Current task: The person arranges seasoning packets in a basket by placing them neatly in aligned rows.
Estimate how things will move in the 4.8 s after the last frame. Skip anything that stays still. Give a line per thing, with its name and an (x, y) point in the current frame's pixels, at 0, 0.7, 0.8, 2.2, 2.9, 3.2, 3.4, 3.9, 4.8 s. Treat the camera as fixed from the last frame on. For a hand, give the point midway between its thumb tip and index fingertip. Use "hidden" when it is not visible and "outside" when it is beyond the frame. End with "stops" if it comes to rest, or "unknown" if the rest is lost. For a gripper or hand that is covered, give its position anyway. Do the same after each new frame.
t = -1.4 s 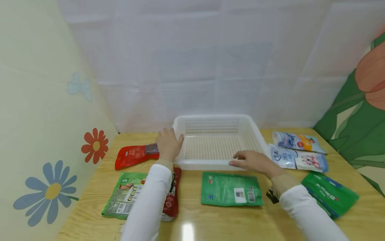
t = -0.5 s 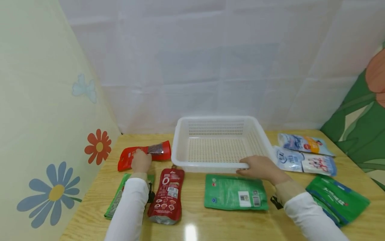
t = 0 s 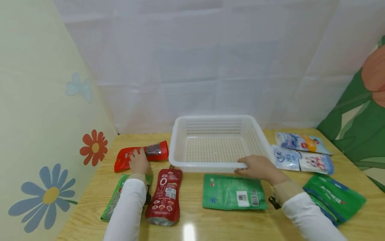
red dried chili packet with clear window: (142, 154) (142, 154) (142, 155) (138, 156) (138, 147) (147, 142) (156, 143) (180, 154) (193, 167)
left hand: (152, 155) (157, 155) (157, 155) (151, 152) (154, 143) (162, 140) (171, 141) (195, 154) (209, 171)
right hand: (245, 173) (245, 171) (245, 171) (244, 171) (245, 171) (245, 171) (242, 171) (242, 170) (230, 166)

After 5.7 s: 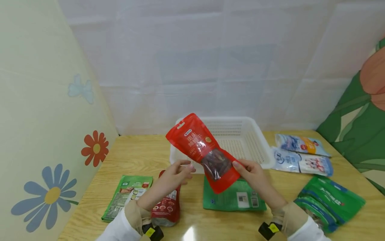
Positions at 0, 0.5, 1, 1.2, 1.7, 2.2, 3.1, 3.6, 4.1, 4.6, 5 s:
red dried chili packet with clear window: (204, 151) (198, 158) (208, 172) (212, 176) (219, 174) (253, 132) (253, 128) (254, 129) (252, 132) stops
left hand: (200, 164) (196, 156) (207, 162) (210, 165) (208, 159) (208, 161) (202, 172) stops
right hand: (239, 163) (226, 180) (227, 170) (227, 172) (233, 170) (265, 134) (262, 131) (263, 133) (261, 134) (260, 135) (258, 136)

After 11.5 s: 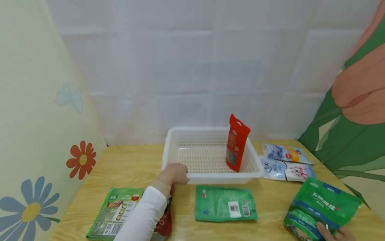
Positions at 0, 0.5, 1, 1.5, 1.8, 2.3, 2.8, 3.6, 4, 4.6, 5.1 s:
dark green salt packet with blue stripe: hidden hidden (273, 197) (257, 192) (250, 192) (257, 197) (258, 201) (263, 200) (262, 197) (250, 148) (226, 139)
left hand: (191, 180) (199, 178) (228, 191) (248, 209) (244, 206) (241, 206) (242, 207) (198, 175) (193, 180) (194, 179) (197, 176)

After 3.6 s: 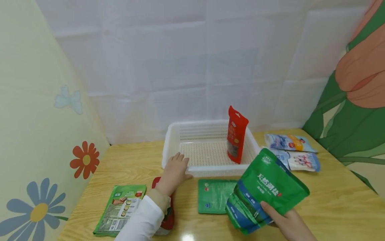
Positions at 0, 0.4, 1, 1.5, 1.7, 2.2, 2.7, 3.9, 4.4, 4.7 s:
dark green salt packet with blue stripe: (265, 191) (263, 188) (248, 140) (225, 132) (222, 134) (222, 136) (222, 140) stops
left hand: (198, 169) (194, 175) (195, 174) (198, 171) (193, 175) stops
right hand: (271, 196) (272, 194) (256, 152) (236, 140) (233, 140) (234, 143) (234, 146) (234, 154) (234, 154) (233, 159)

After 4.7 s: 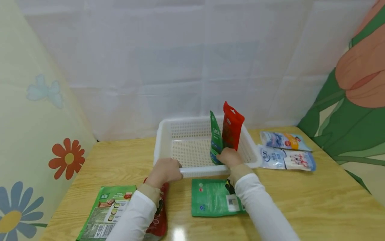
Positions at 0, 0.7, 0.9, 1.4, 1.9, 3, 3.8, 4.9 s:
right hand: (229, 158) (232, 157) (232, 158) (230, 157) (239, 155) (312, 160) (309, 163) (314, 170)

